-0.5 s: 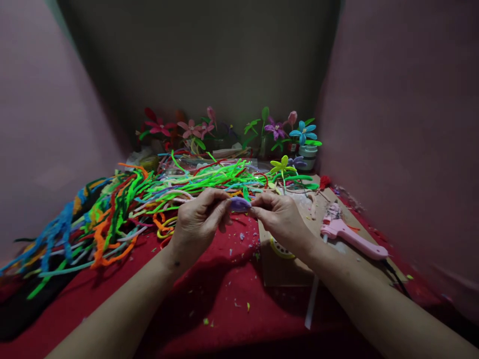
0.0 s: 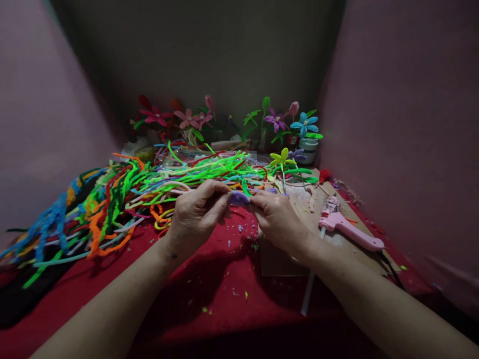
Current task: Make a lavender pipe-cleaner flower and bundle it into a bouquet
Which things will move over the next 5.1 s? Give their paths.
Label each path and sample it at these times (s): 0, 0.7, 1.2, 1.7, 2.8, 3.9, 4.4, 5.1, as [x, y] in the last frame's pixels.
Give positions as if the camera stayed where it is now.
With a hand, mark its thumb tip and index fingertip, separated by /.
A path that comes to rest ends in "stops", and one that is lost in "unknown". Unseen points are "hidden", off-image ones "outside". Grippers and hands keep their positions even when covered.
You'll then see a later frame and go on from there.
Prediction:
left hand: [232, 197]/[233, 198] [220, 189]/[223, 184] [234, 194]/[232, 193] [230, 192]/[227, 193] [230, 195]/[229, 193] [238, 198]/[230, 197] [238, 198]/[230, 195] [227, 187]/[230, 182]
right hand: [250, 205]/[244, 214] [259, 196]/[246, 193] [261, 199]/[252, 187] [259, 198]/[248, 184] [260, 199]/[247, 198] [261, 205]/[239, 202] [260, 208]/[238, 201] [257, 200]/[248, 197]

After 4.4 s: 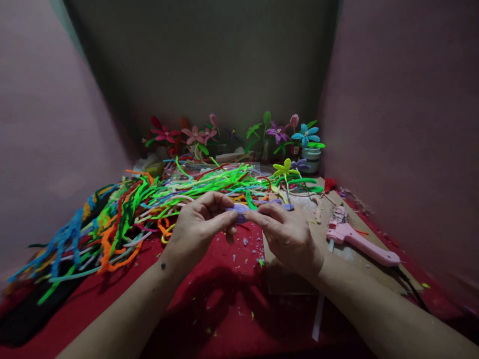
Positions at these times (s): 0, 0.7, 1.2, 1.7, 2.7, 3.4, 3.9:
large lavender pipe-cleaner petal: [240, 212] [241, 208] [248, 211] [265, 215] [245, 205] [246, 203] [252, 207]
left hand: [241, 212]/[233, 209] [231, 201]/[234, 196] [233, 202]/[233, 199] [238, 207]/[234, 209] [249, 216]/[249, 220] [251, 219]/[255, 221] [251, 219]/[250, 228]
right hand: [264, 221]/[242, 214] [260, 213]/[251, 210] [255, 229]/[246, 188] [268, 236]/[239, 218] [249, 217]/[251, 218] [249, 215]/[258, 216] [250, 213]/[261, 206]

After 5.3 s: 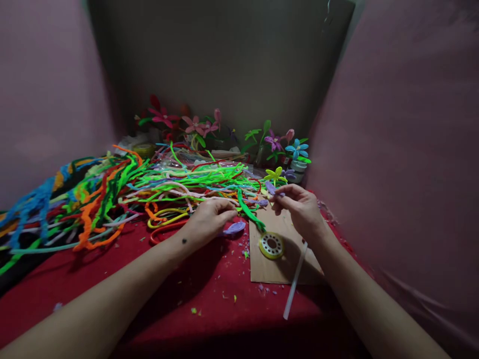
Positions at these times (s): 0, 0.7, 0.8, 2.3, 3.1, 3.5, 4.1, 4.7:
small lavender pipe-cleaner petal: [271, 188] [250, 213] [252, 215] [270, 193] [262, 210] [250, 205] [221, 190] [226, 197]
small lavender pipe-cleaner petal: [262, 203] [262, 203] [262, 203] [278, 202] [273, 212] [273, 212] hidden hidden
pink hot glue gun: [320, 237] [320, 237] [320, 237] [320, 237] [317, 232] [346, 225] [271, 194] [269, 205]
left hand: [240, 213]/[240, 219] [252, 219]/[250, 223] [253, 218]/[250, 228] [267, 203]/[263, 204] [266, 223]/[259, 219] [253, 218]/[249, 216] [228, 196]/[229, 202] [230, 203]/[226, 214]
right hand: [277, 193]/[276, 194] [259, 225]/[261, 221] [255, 221]/[255, 214] [274, 200]/[274, 204] [326, 243]/[320, 220] [332, 236]/[326, 225] [268, 201]/[260, 206] [262, 210]/[250, 214]

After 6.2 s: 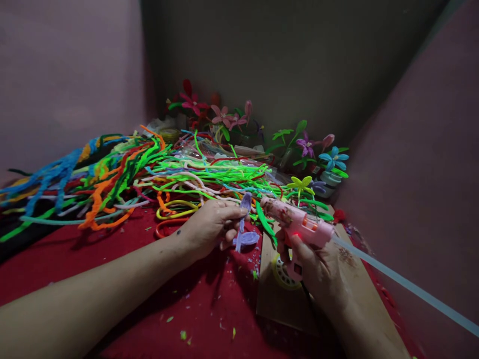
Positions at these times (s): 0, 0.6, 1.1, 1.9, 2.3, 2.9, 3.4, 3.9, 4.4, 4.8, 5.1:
right hand: [287, 232]/[273, 229] [287, 233]/[274, 227] [286, 237]/[282, 245] [285, 238]/[274, 228] [286, 237]/[286, 251] [285, 241]/[288, 253] [286, 238]/[286, 253] [288, 238]/[290, 253] [283, 244]/[287, 262] [285, 242]/[288, 264] [283, 245]/[282, 257]

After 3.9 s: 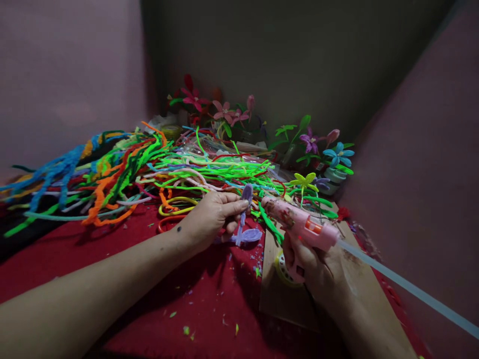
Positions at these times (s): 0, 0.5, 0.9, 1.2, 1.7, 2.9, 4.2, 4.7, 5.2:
pink hot glue gun: [304, 225] [301, 228] [302, 229] [301, 228] [299, 230] [293, 233] [296, 235] hidden hidden
right hand: [292, 235]/[294, 250] [287, 241]/[290, 259] [289, 239]/[292, 261] [286, 242]/[285, 254] [287, 241]/[287, 259] [285, 244]/[275, 256] [285, 245]/[274, 244] unknown

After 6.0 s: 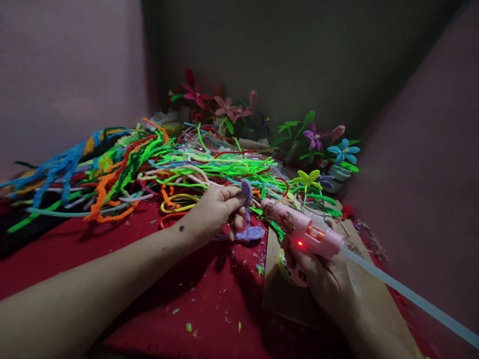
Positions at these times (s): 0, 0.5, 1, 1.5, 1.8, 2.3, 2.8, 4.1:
small lavender pipe-cleaner petal: [246, 190] [247, 183] [250, 189] [255, 196] [260, 200] [259, 202] [262, 205] [261, 207]
small lavender pipe-cleaner petal: hidden [301, 226] [301, 226] [299, 218] [297, 207] [274, 209] stops
pink hot glue gun: [305, 230] [379, 248] [367, 272] [373, 280] stops
left hand: [252, 196]/[246, 210] [250, 193]/[246, 201] [254, 199]/[248, 209] [260, 206]/[252, 213] [261, 208]/[256, 219] [260, 209]/[253, 220] [263, 212]/[255, 224] [261, 212]/[257, 226]
right hand: [291, 244]/[288, 250] [353, 253]/[347, 243] [367, 273]/[365, 265] [300, 214]/[300, 222] [293, 203]/[297, 209] [270, 208]/[276, 218] [271, 211]/[275, 218] [270, 213]/[275, 219]

